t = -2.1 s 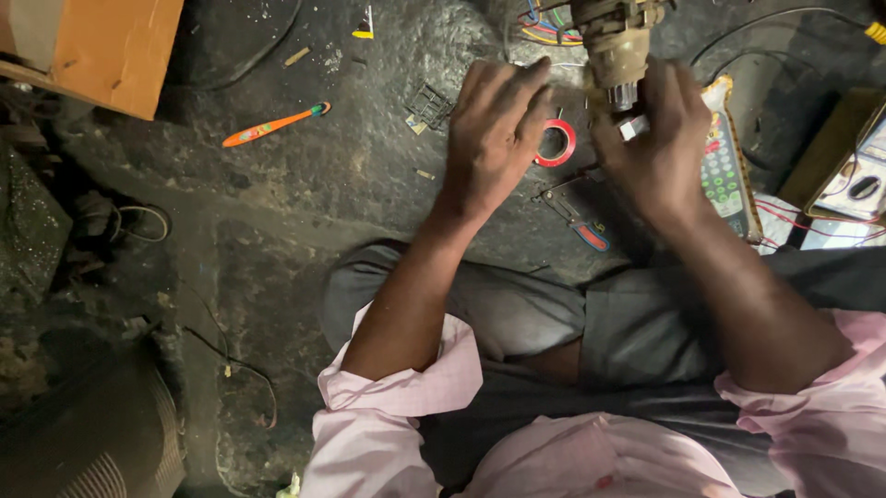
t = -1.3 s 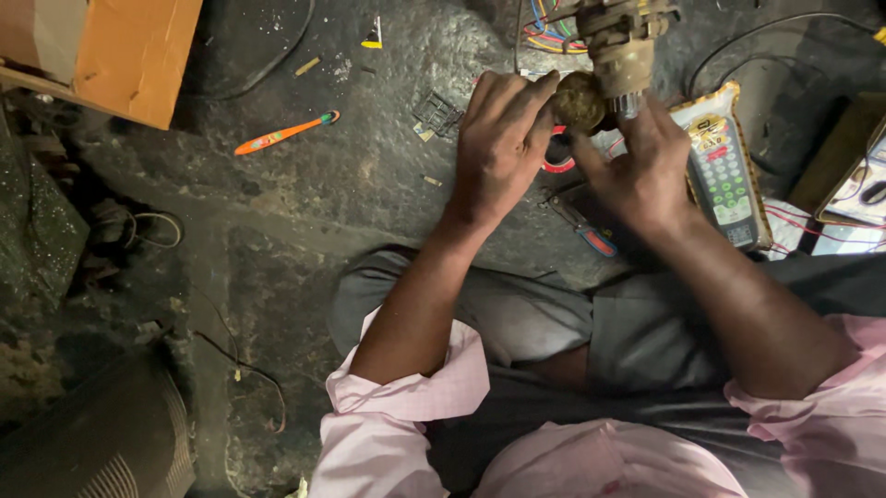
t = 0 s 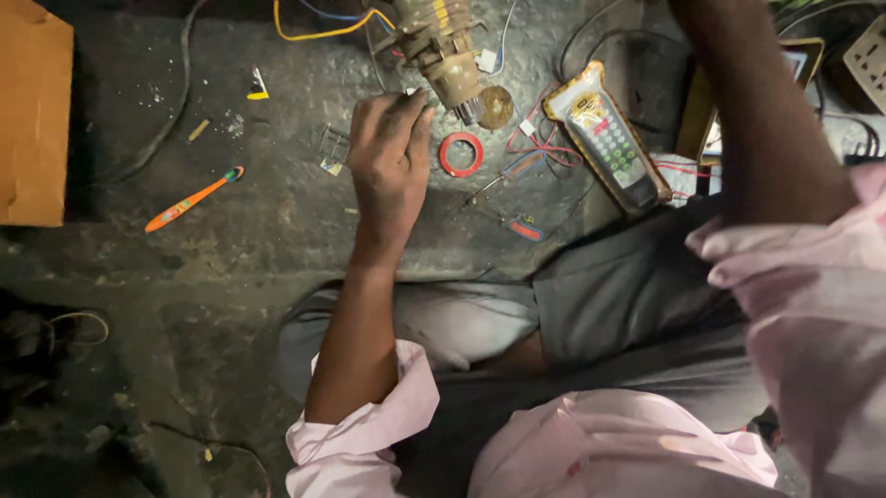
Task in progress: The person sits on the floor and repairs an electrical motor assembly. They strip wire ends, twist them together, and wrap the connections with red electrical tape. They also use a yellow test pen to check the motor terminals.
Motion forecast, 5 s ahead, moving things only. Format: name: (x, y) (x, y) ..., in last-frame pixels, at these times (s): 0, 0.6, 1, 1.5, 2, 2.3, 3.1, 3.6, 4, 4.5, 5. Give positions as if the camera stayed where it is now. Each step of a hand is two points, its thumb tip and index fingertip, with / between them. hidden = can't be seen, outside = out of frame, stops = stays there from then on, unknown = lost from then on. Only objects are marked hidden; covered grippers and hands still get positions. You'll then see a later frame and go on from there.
yellow-handled soldering iron: hidden hidden (644, 83) (642, 83) (640, 80) (643, 78) (650, 73) (603, 160) (588, 159) (582, 161) (582, 163)
thin white wire: (500, 58) (502, 49) (502, 58) (500, 68) (500, 69) (500, 69) (466, 78) (441, 85) (447, 85) stops
left hand: (429, 113)/(421, 91) (426, 113)/(416, 92) (413, 141)/(411, 123) (410, 168)/(405, 144) (412, 164)/(408, 146) (416, 162)/(408, 147) (416, 151)/(417, 132) (422, 114)/(413, 97) (429, 118)/(418, 94) stops

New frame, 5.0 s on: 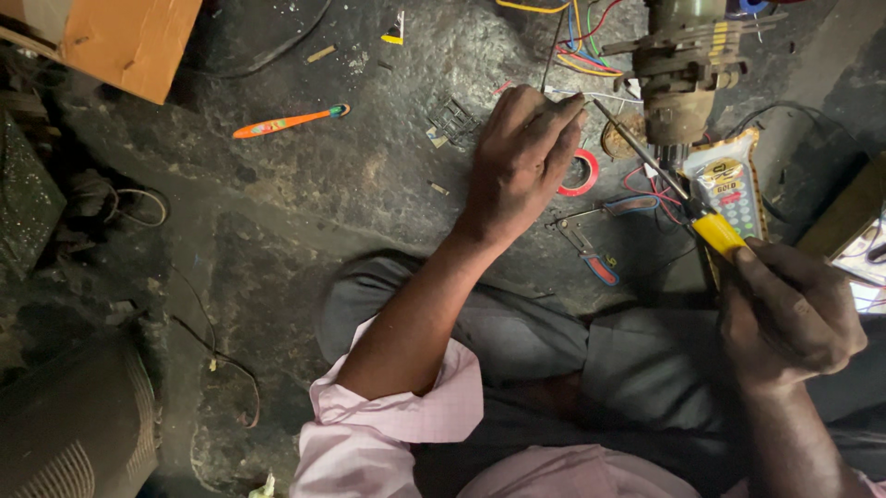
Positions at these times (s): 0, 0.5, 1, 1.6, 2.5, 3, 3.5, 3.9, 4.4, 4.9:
yellow-handled soldering iron: (706, 224) (701, 225) (689, 230) (685, 229) (684, 231) (681, 232) (690, 231) (747, 213) (706, 226) (697, 228)
right hand: (740, 268)/(744, 262) (735, 269)/(737, 262) (711, 274)/(719, 264) (707, 283)/(714, 267) (705, 278)/(714, 268) (701, 279)/(714, 267) (706, 282)/(715, 270) (757, 277)/(775, 266) (727, 270)/(746, 267) (718, 269)/(733, 268)

